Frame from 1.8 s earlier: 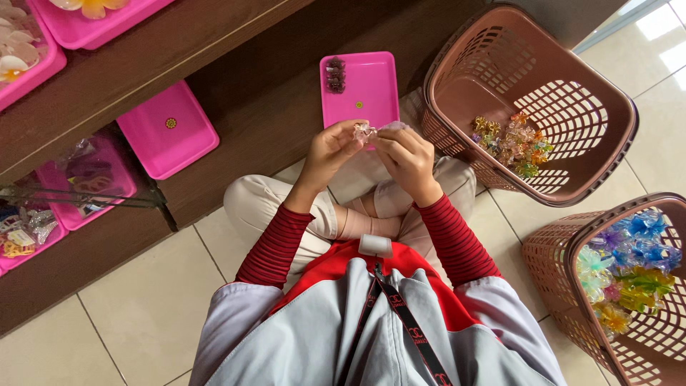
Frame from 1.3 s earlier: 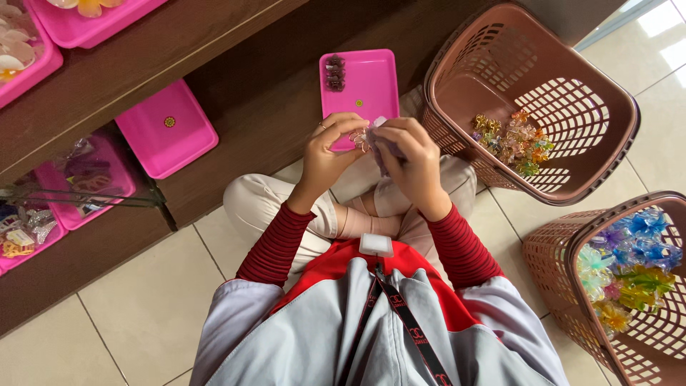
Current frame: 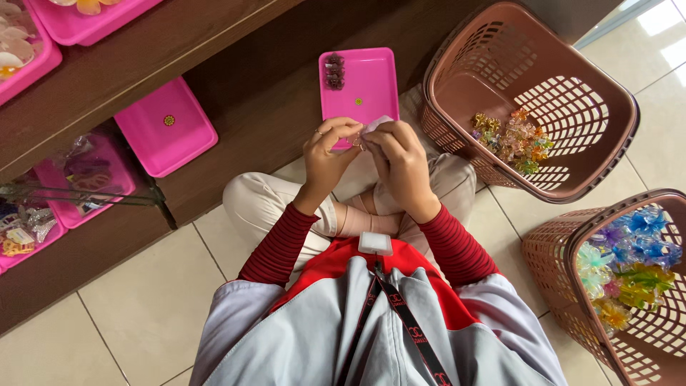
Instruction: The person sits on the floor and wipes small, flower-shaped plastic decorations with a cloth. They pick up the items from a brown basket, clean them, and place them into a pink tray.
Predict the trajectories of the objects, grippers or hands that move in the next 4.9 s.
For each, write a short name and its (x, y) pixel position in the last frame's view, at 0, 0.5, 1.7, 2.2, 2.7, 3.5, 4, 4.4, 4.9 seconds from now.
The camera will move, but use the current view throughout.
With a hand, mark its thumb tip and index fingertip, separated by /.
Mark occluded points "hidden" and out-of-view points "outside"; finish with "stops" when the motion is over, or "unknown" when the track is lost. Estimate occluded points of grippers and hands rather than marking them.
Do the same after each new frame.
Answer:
light purple cloth: (377, 125) (380, 127) (367, 129) (362, 132) (376, 161) (367, 127) (357, 104) (354, 99) (353, 99)
translucent pink plastic flower: (356, 138) (357, 136) (354, 136) (349, 135) (349, 139) (345, 114) (336, 98) (336, 93) (335, 93)
left hand: (364, 140)/(364, 128) (368, 140)/(350, 109) (365, 150)/(358, 125) (361, 151)/(352, 124) (360, 146)/(353, 125) (348, 117)/(339, 119) (330, 103)/(328, 100) stops
right hand: (368, 141)/(367, 137) (370, 140)/(370, 136) (361, 139)/(358, 138) (354, 144)/(350, 144) (360, 156)/(357, 144) (351, 123)/(350, 121) (346, 105)/(343, 101) (345, 99)/(338, 95) (343, 99)/(339, 93)

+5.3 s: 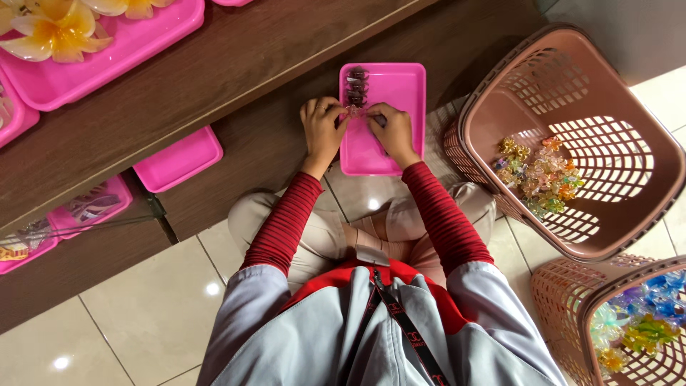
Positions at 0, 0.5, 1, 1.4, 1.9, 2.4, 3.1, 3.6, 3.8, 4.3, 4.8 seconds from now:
light purple cloth: (379, 120) (563, 195) (618, 217) (617, 216) (615, 217) (612, 192) (476, 179) (430, 191) (423, 190) (426, 192) (420, 197)
translucent peach plastic flower: hidden hidden hidden hidden (546, 178) (538, 172) (437, 175) (397, 178) (395, 188) (385, 186) (386, 172)
left hand: (347, 119)/(345, 116) (493, 151)/(501, 142) (543, 168)/(544, 165) (529, 173)/(527, 176) (539, 176)/(542, 173) (540, 168)/(536, 166) (442, 172)/(439, 169) (396, 175)/(391, 174) (394, 184)/(387, 181) (383, 182)/(375, 182) (376, 171)/(369, 172)
right hand: (369, 121)/(365, 113) (571, 176)/(574, 174) (631, 204)/(628, 203) (619, 202)/(625, 202) (620, 202)/(624, 201) (598, 188)/(617, 186) (463, 194)/(456, 194) (421, 206)/(413, 210) (417, 198)/(411, 203) (414, 204)/(405, 208) (410, 210)/(403, 208)

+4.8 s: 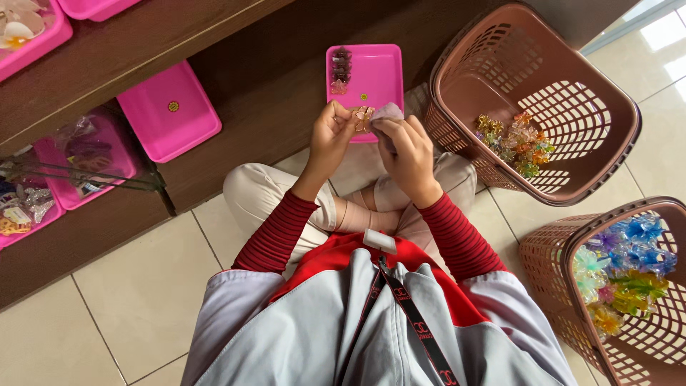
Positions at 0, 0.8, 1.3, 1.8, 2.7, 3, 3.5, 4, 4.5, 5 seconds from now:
light purple cloth: (387, 115) (381, 123) (393, 131) (389, 150) (386, 107) (391, 115) (401, 104) (411, 103) (393, 110) (395, 103)
translucent peach plastic flower: (362, 118) (367, 110) (367, 117) (373, 120) (370, 120) (369, 121) (376, 118) (374, 120) (370, 129) (372, 135)
left hand: (354, 117)/(348, 118) (364, 110)/(359, 111) (365, 116)/(360, 116) (371, 123)/(377, 118) (378, 131)/(378, 105) (378, 136)/(380, 108) (385, 127)/(388, 102) (381, 134)/(381, 109) (376, 144)/(378, 119) (378, 153)/(380, 121)
right hand: (380, 130)/(373, 125) (372, 125)/(377, 131) (385, 119)/(392, 117) (376, 124)/(378, 112) (378, 124)/(377, 121) (380, 135)/(379, 141) (392, 122)/(384, 116) (404, 118)/(396, 113) (391, 131)/(380, 130) (396, 123)/(387, 122)

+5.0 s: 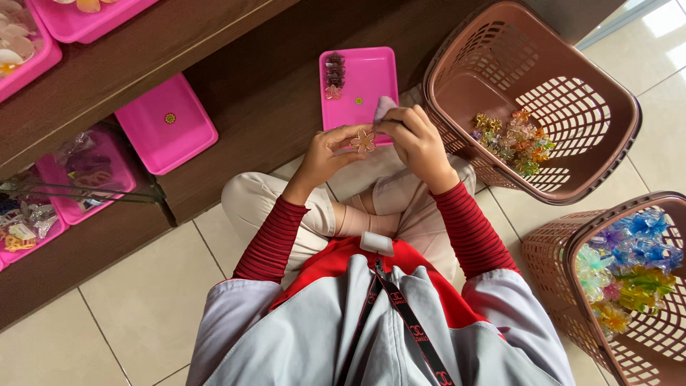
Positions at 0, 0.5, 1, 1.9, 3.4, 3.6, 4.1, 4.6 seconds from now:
light purple cloth: (385, 108) (386, 111) (384, 120) (380, 134) (394, 145) (392, 142) (376, 145) (359, 121)
translucent peach plastic flower: (363, 140) (363, 136) (360, 129) (362, 124) (367, 129) (366, 128) (352, 120) (339, 112)
left hand: (370, 159)/(371, 127) (370, 146)/(373, 121) (364, 142)/(369, 111) (367, 137)/(367, 108) (375, 142)/(373, 111) (368, 138)/(372, 111) (342, 128)/(343, 123) (331, 118)/(331, 114)
right hand: (386, 129)/(377, 127) (366, 125)/(365, 124) (366, 134)/(368, 131) (373, 134)/(373, 132) (385, 124)/(385, 124) (367, 138)/(374, 129) (361, 124)/(363, 117) (349, 119)/(344, 116)

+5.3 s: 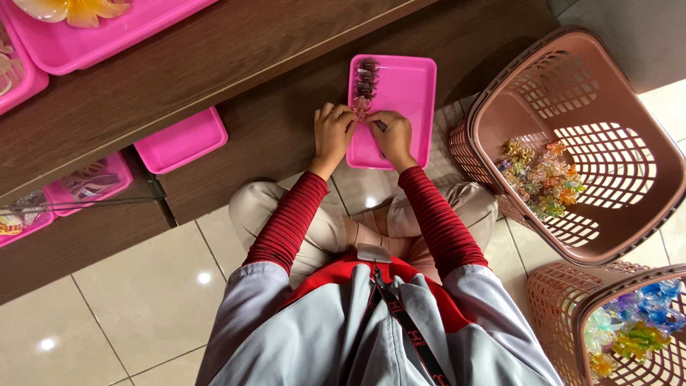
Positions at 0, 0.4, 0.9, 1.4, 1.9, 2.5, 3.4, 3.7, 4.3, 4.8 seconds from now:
light purple cloth: (381, 125) (380, 125) (411, 142) (596, 222) (625, 232) (628, 228) (601, 224) (554, 225) (454, 211) (412, 191)
translucent peach plastic flower: hidden hidden hidden hidden hidden hidden (560, 189) (534, 200) (442, 188) (395, 187)
left hand: (354, 123)/(355, 122) (354, 122)/(354, 121) (365, 126)/(364, 123) (524, 162)/(523, 161) (553, 173)/(560, 168) (535, 165)/(539, 162) (559, 178)/(556, 176) (527, 190)/(525, 187) (449, 206)/(450, 179) (402, 197)/(401, 176)
right hand: (371, 124)/(365, 119) (370, 125)/(368, 119) (399, 133)/(404, 130) (606, 205)/(611, 209) (632, 215)/(633, 218) (629, 211)/(633, 215) (595, 212)/(617, 201) (539, 208)/(547, 202) (441, 194)/(451, 181) (413, 200)/(412, 191)

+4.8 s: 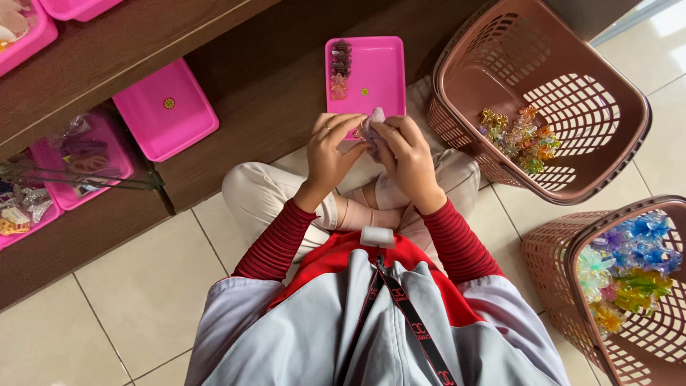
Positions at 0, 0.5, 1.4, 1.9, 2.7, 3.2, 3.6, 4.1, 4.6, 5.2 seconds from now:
light purple cloth: (374, 125) (371, 134) (377, 112) (385, 104) (361, 128) (372, 126) (377, 155) (393, 158) (386, 159) (385, 119)
left hand: (370, 142)/(365, 117) (367, 138)/(363, 115) (360, 144)/(359, 118) (358, 142)/(360, 117) (359, 142)/(361, 116) (363, 142)/(360, 118) (365, 132)/(360, 106) (368, 129)/(381, 125) (360, 138)/(364, 110) (371, 139)/(370, 113)
right hand: (377, 135)/(374, 125) (378, 135)/(372, 126) (375, 128)/(366, 130) (385, 117)/(376, 119) (359, 132)/(358, 130) (366, 134)/(365, 131) (377, 131)/(377, 128) (373, 127)/(375, 125) (370, 132)/(373, 129) (382, 130)/(382, 125)

